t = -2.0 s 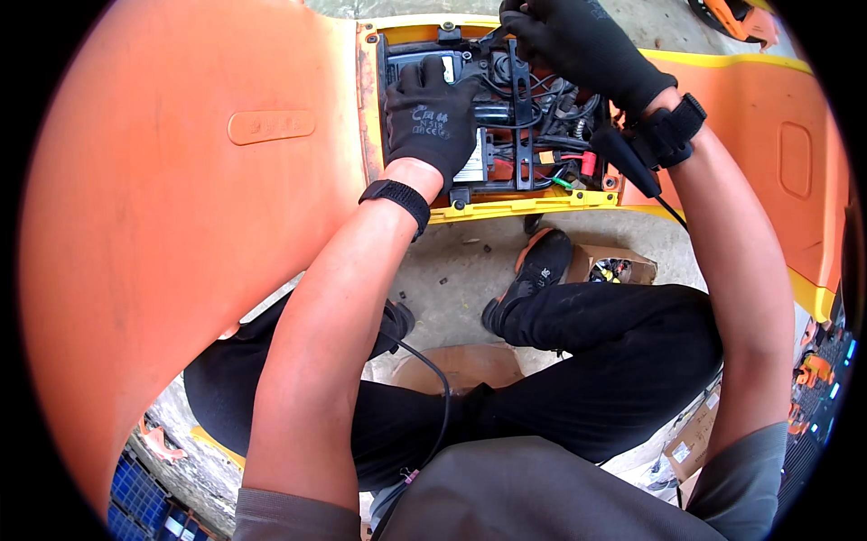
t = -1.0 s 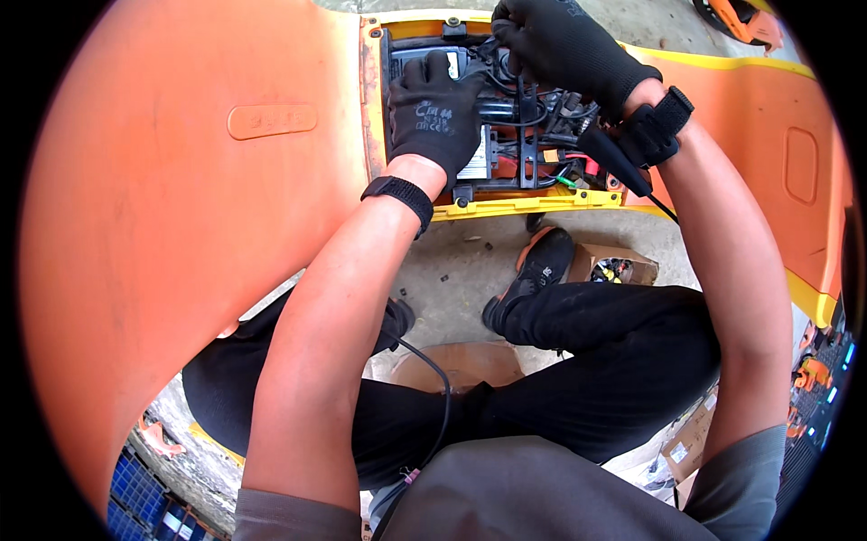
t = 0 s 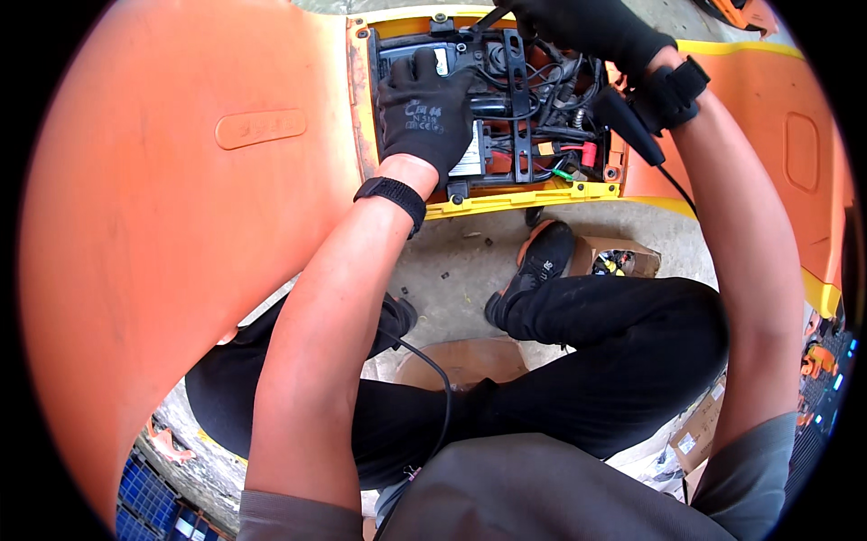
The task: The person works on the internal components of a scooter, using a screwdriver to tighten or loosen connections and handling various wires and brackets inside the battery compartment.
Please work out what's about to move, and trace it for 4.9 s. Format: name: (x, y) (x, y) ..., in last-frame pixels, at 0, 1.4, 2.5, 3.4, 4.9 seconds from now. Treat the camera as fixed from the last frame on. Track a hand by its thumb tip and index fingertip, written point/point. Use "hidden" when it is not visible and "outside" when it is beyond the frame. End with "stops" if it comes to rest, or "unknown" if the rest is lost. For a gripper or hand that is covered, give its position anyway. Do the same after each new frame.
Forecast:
metal ratchet wrench: (493, 18) (491, 27) (480, 32) (489, 43) (487, 45)
right hand: outside/(518, 9) (503, 6)/(512, 10) (501, 17)/(493, 15) (507, 42)/(511, 39) (510, 41)/(512, 39)

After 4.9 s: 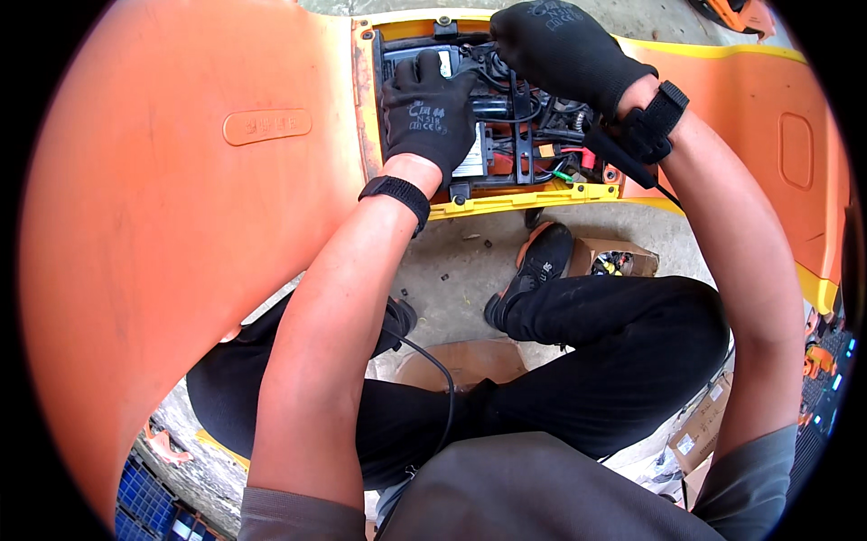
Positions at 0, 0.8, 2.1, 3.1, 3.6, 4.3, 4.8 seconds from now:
metal ratchet wrench: (488, 49) (494, 35) (644, 176) (620, 285) (612, 309) (610, 293) (591, 299)
left hand: (457, 104)/(470, 78) (458, 104)/(469, 78) (455, 66)/(448, 39) (448, 72)/(457, 62) (423, 84)/(433, 40) (409, 90)/(425, 47) (407, 86)/(423, 45)
right hand: (511, 44)/(512, 42) (528, 35)/(531, 30) (681, 190)/(676, 179) (626, 315)/(620, 307) (626, 313)/(618, 307) (621, 317)/(614, 306) (594, 314)/(589, 314)

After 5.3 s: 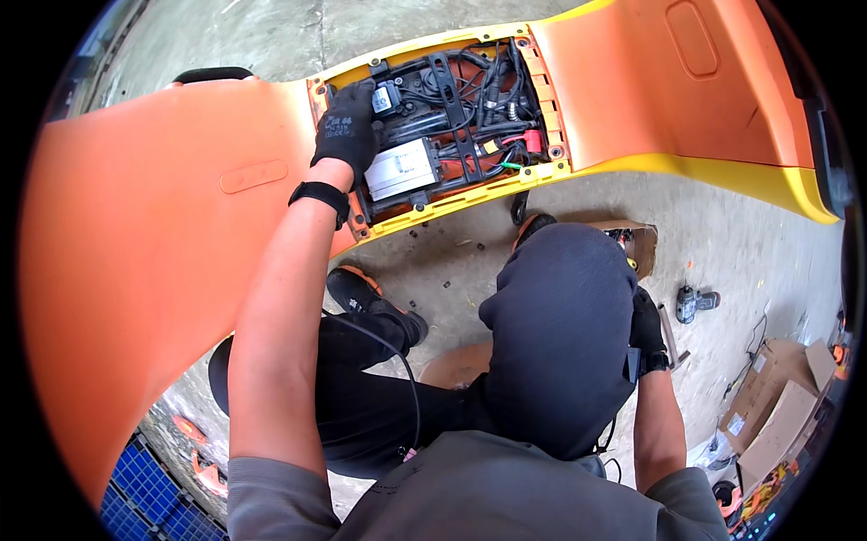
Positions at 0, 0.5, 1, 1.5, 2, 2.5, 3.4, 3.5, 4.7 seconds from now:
left hand: (378, 126)/(371, 83) (387, 133)/(378, 94) (394, 153)/(380, 109) (419, 155)/(381, 118) (425, 158)/(386, 120) (425, 156)/(391, 121) unknown
right hand: (627, 293)/(625, 286) (651, 266)/(642, 262) (639, 274)/(637, 272) (578, 108)/(597, 120) (412, 73)/(423, 66) (406, 72)/(420, 69) (416, 74)/(419, 71) (420, 74)/(420, 71) (407, 78)/(405, 75)

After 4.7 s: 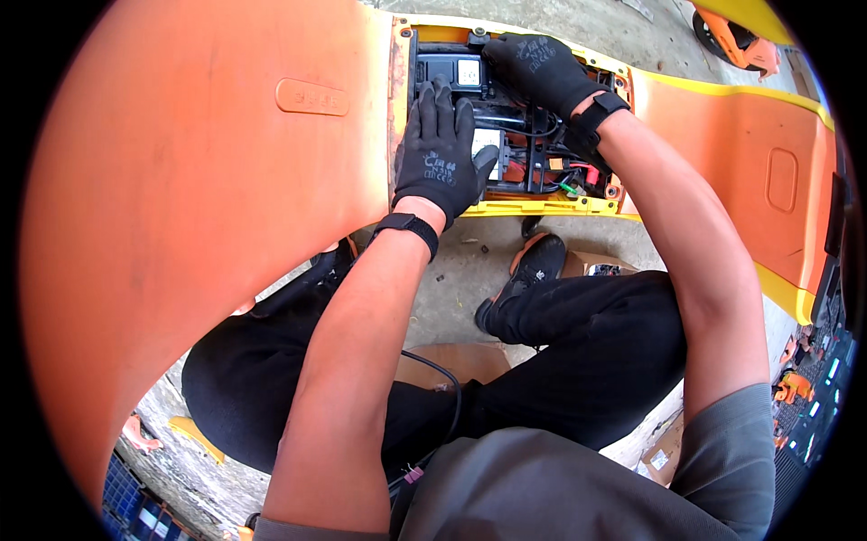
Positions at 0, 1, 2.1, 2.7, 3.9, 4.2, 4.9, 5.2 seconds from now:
yellow-handled screwdriver: hidden (609, 294) (657, 326) (573, 17) (523, 24) (515, 17) hidden hidden
right hand: (495, 61)/(493, 57) (617, 316)/(616, 318) (667, 336)/(667, 334) outside (530, 11)/outside (527, 20)/outside (516, 5)/outside (514, 4)/outside

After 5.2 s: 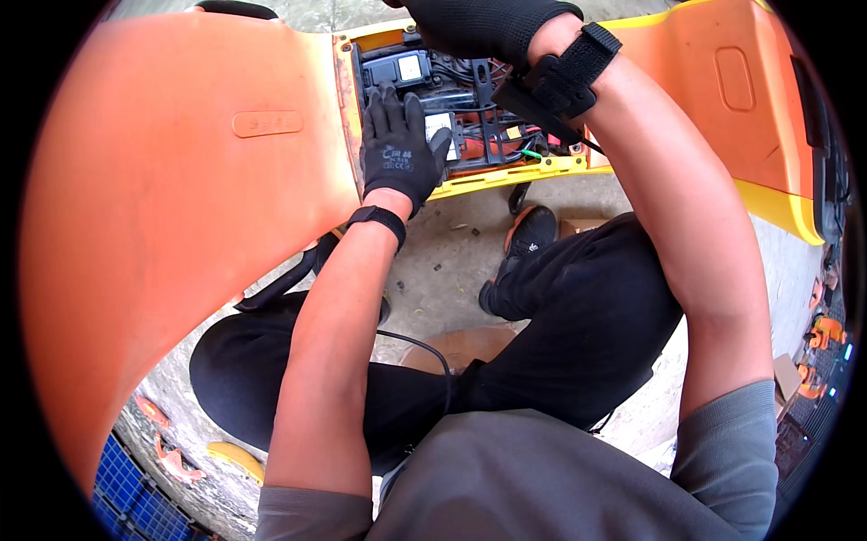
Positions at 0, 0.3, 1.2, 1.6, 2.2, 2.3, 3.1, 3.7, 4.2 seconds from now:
right hand: outside (422, 6)/outside (403, 5)/outside (406, 3)/(400, 2) (409, 2)/outside (410, 2)/outside (410, 4)/outside (409, 4)/outside (421, 5)/outside

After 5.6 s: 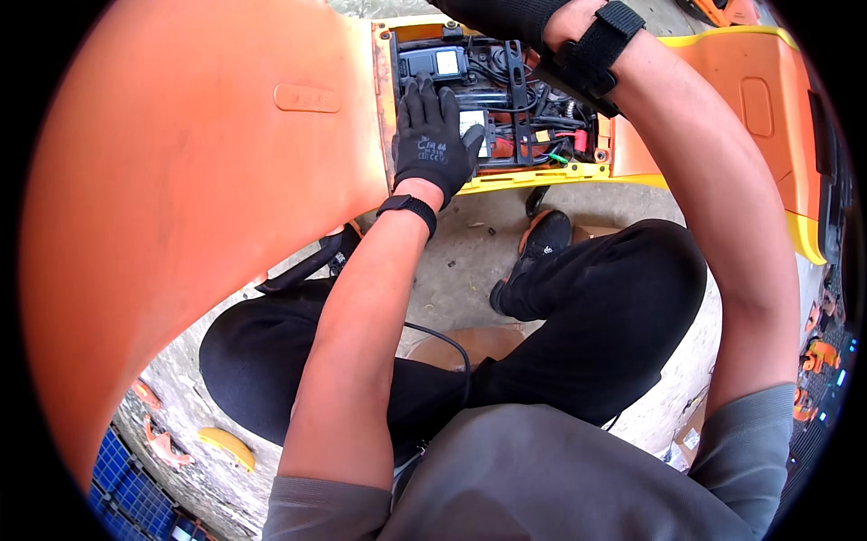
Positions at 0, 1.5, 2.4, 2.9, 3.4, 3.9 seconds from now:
yellow-handled screwdriver: hidden (471, 15) (477, 14) (479, 13) (495, 35) (492, 42)
right hand: (434, 7)/outside (464, 18)/outside (483, 17)/(461, 2) (495, 5)/outside (511, 20)/(503, 5) (504, 28)/(499, 18)

